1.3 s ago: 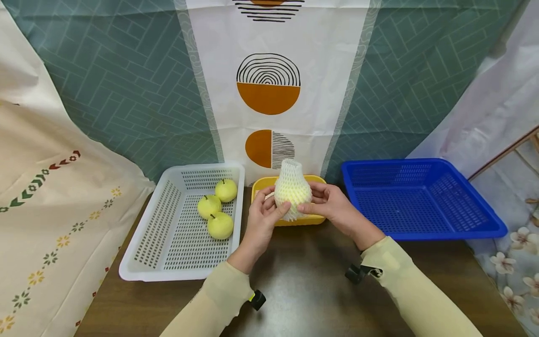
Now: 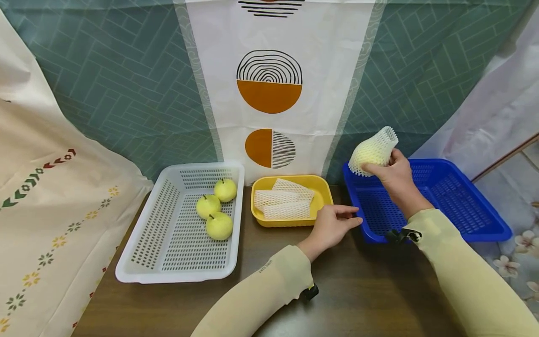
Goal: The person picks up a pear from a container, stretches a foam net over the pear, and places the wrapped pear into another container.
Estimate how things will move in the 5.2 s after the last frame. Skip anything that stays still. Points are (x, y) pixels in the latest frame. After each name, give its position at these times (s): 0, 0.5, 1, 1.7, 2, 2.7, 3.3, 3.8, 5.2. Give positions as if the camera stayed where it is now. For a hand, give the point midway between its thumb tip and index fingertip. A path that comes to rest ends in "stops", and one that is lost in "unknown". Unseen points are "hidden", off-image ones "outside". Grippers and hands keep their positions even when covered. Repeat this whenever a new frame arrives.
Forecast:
pear wrapped in white foam net: (372, 154) (381, 159) (378, 171) (368, 182) (366, 183) (367, 183) (371, 188) stops
left hand: (359, 215) (362, 216) (362, 215) (362, 215) (362, 215) (361, 215) (362, 215) (362, 215) (304, 206)
right hand: (368, 156) (380, 161) (377, 174) (368, 183) (365, 186) (363, 188) (373, 177) (373, 166) (314, 201)

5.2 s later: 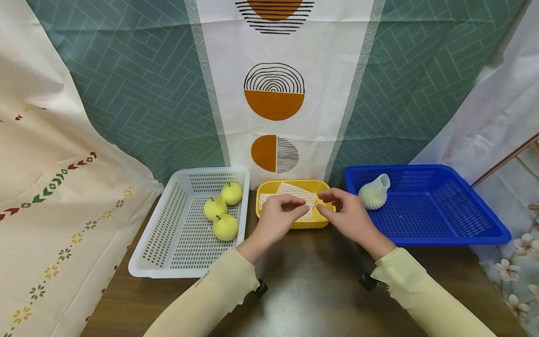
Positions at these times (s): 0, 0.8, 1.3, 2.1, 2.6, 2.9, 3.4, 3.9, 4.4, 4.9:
yellow-green pear: (226, 227) (226, 227) (226, 227) (226, 227) (226, 227) (224, 228) (224, 228) (219, 233) (217, 234) (211, 230)
left hand: (306, 206) (251, 216) (181, 204) (144, 221) (148, 223) stops
right hand: (315, 202) (287, 220) (258, 215) (239, 218) (223, 224) (222, 230) (224, 236) (219, 239) (218, 240) (212, 235)

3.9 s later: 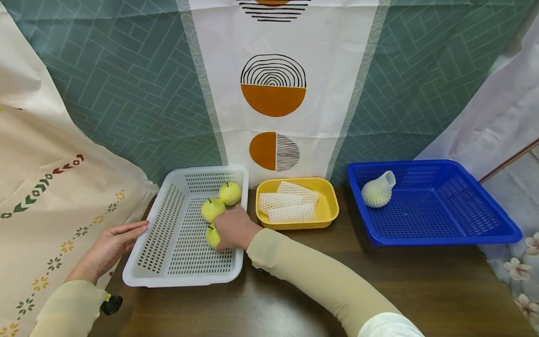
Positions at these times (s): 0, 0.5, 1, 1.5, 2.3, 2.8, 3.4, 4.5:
yellow-green pear: (217, 236) (215, 237) (209, 233) (212, 219) (256, 209) (276, 205) (293, 207) (301, 227)
left hand: (144, 227) (144, 227) (143, 227) (144, 227) (140, 224) (162, 195) (241, 197) (295, 229)
right hand: (217, 243) (217, 244) (210, 240) (208, 224) (249, 210) (270, 206) (288, 207) (297, 230)

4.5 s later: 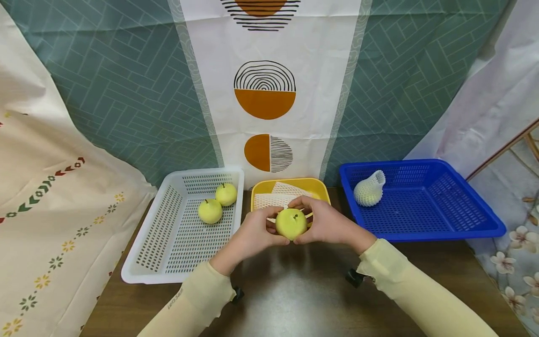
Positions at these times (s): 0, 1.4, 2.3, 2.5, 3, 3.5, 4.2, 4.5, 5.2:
yellow-green pear: (291, 224) (303, 245) stops
left hand: (287, 226) (299, 250) (298, 248) (293, 243) (285, 215) (273, 215) (268, 218) stops
right hand: (289, 226) (300, 247) (301, 245) (302, 244) (307, 225) (299, 201) (289, 204) (288, 209) (293, 204)

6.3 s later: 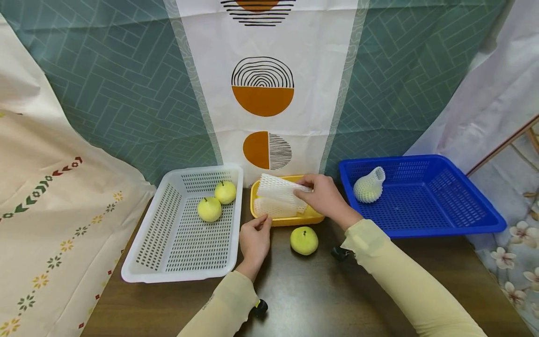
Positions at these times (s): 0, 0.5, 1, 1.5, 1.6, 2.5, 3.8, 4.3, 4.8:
white foam net sleeve: (284, 192) (271, 183) (262, 181) (264, 185) (266, 182) (275, 213) (290, 204) (302, 221) (305, 229)
left hand: (267, 216) (282, 202) (275, 192) (273, 191) (273, 191) (273, 186) (281, 208) (291, 219) (291, 226)
right hand: (292, 189) (281, 187) (276, 191) (278, 194) (279, 194) (285, 194) (305, 198) (311, 220) (312, 229)

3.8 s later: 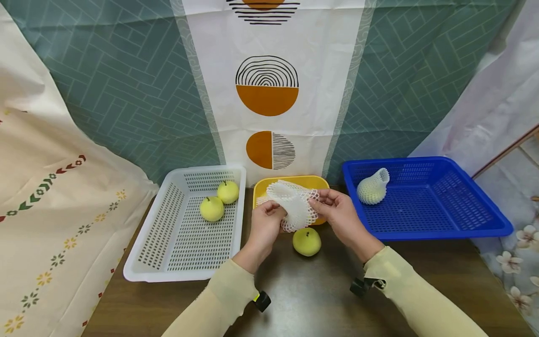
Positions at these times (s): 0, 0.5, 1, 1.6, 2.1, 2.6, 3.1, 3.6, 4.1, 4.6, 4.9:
yellow-green pear: (307, 242) (307, 242) (307, 242) (307, 242) (307, 242) (302, 242) (301, 243) (301, 243) (301, 243) (298, 222) (294, 217)
white foam net sleeve: (293, 204) (306, 222) (308, 230) (301, 234) (301, 233) (301, 233) (300, 234) (299, 235) (298, 235) (296, 212) (291, 207)
left hand: (284, 208) (294, 219) (294, 227) (285, 230) (281, 229) (296, 238) (295, 242) (296, 246) (297, 245) (293, 221) (291, 220)
right hand: (309, 198) (314, 221) (315, 230) (311, 234) (308, 236) (300, 240) (299, 244) (299, 245) (300, 242) (298, 219) (294, 216)

